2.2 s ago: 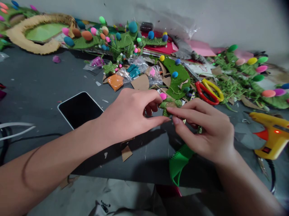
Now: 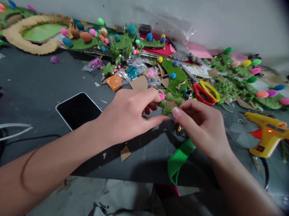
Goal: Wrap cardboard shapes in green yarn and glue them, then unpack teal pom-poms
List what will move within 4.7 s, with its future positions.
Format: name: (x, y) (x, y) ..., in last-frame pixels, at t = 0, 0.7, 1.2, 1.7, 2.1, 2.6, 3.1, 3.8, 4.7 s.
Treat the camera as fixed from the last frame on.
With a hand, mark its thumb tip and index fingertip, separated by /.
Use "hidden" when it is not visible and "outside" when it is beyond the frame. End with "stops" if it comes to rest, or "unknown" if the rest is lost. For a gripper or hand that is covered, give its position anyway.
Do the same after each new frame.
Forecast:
left hand: (163, 116)/(161, 106) (161, 113)/(158, 104) (158, 114)/(161, 103) (157, 115)/(163, 104) (159, 117)/(164, 106) stops
right hand: (171, 110)/(177, 118) (174, 109)/(176, 116) (174, 113)/(177, 112) (170, 115)/(176, 111) (171, 112)/(181, 103) (174, 107)/(176, 103) (170, 110)/(174, 104) (170, 108)/(172, 104) (175, 106)/(173, 108)

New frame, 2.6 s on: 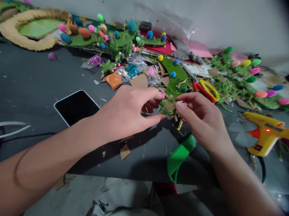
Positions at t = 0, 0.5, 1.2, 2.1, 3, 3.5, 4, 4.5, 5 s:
left hand: (160, 115)/(164, 104) (160, 115)/(164, 104) (161, 116)/(163, 104) (161, 116)/(166, 104) (160, 115)/(167, 104) (156, 110)/(166, 99) (158, 115)/(169, 103) stops
right hand: (175, 105)/(176, 102) (170, 109)/(174, 102) (171, 107)/(173, 103) (175, 104)/(173, 107) (171, 106)/(171, 106) (177, 110)/(179, 102) (173, 113)/(174, 110) (177, 107)/(177, 105) (171, 114)/(174, 103)

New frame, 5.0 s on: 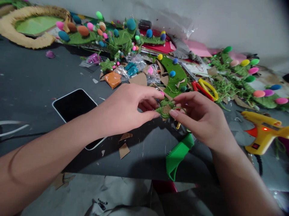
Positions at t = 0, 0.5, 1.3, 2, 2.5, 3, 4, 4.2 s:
cardboard star wrapped in green yarn: (166, 109) (166, 110) (166, 110) (167, 109) (166, 109) (165, 109) (164, 101) (161, 105)
left hand: (158, 114)/(167, 100) (159, 114)/(168, 101) (159, 114)/(167, 103) (160, 114)/(168, 101) (160, 112)/(167, 99) (156, 111)/(167, 97) (162, 109)/(161, 97) (154, 109)/(159, 98)
right hand: (170, 113)/(174, 102) (172, 110)/(173, 102) (175, 104)/(173, 105) (173, 107)/(172, 102) (178, 103)/(173, 100) (176, 107)/(171, 99) (175, 103)/(172, 101) (170, 110)/(169, 105)

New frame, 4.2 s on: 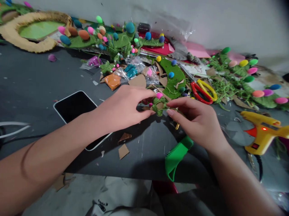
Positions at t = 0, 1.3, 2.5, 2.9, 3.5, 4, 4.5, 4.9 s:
cardboard star wrapped in green yarn: (159, 106) (163, 117) (163, 115) (163, 115) (163, 114) (167, 106) (163, 108) (163, 110)
left hand: (153, 110)/(158, 99) (159, 121)/(162, 112) (157, 119)/(164, 108) (157, 119)/(163, 109) (157, 118)/(162, 108) (164, 125)/(167, 93) (159, 118)/(162, 103) (159, 120)/(159, 108)
right hand: (168, 111)/(167, 106) (167, 112)/(167, 107) (167, 115)/(164, 104) (168, 112)/(164, 106) (169, 111)/(164, 105) (173, 105)/(174, 102) (169, 110)/(170, 106) (169, 110)/(171, 108)

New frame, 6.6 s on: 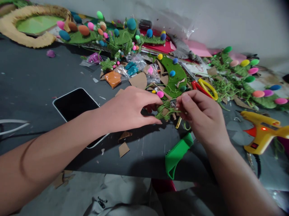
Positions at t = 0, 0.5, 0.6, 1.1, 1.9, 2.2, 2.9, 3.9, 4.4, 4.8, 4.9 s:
cardboard star wrapped in green yarn: (165, 111) (165, 111) (165, 111) (163, 109) (162, 109) (161, 112) (161, 108) (161, 105) stops
left hand: (160, 120)/(160, 109) (160, 120)/(160, 109) (160, 120)/(160, 109) (159, 117)/(158, 107) (156, 115)/(165, 105) (160, 120)/(167, 104) (161, 107)/(167, 99) (158, 110)/(164, 99) (159, 110)/(164, 100) (162, 115)/(166, 110) (162, 114)/(165, 110)
right hand: (182, 95)/(179, 104) (180, 95)/(180, 101) (182, 94)/(182, 103) (173, 110)/(175, 101) (170, 113)/(167, 112) (170, 112)/(165, 110) (168, 112)/(168, 103) (171, 112)/(170, 108) (170, 114)/(167, 113) (167, 113)/(166, 113) (167, 113)/(166, 113)

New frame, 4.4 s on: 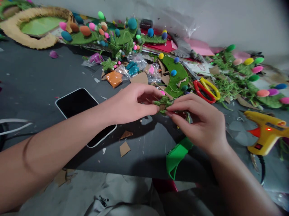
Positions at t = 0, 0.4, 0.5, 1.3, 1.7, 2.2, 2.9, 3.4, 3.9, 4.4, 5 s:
left hand: (160, 109)/(165, 99) (163, 115)/(167, 109) (163, 113)/(166, 110) (159, 110)/(161, 100) (163, 114)/(167, 100) (163, 110)/(163, 98) (164, 107)/(166, 99) (164, 108)/(167, 97) (165, 108)/(166, 99) (165, 114)/(167, 101) (162, 109)/(165, 99)

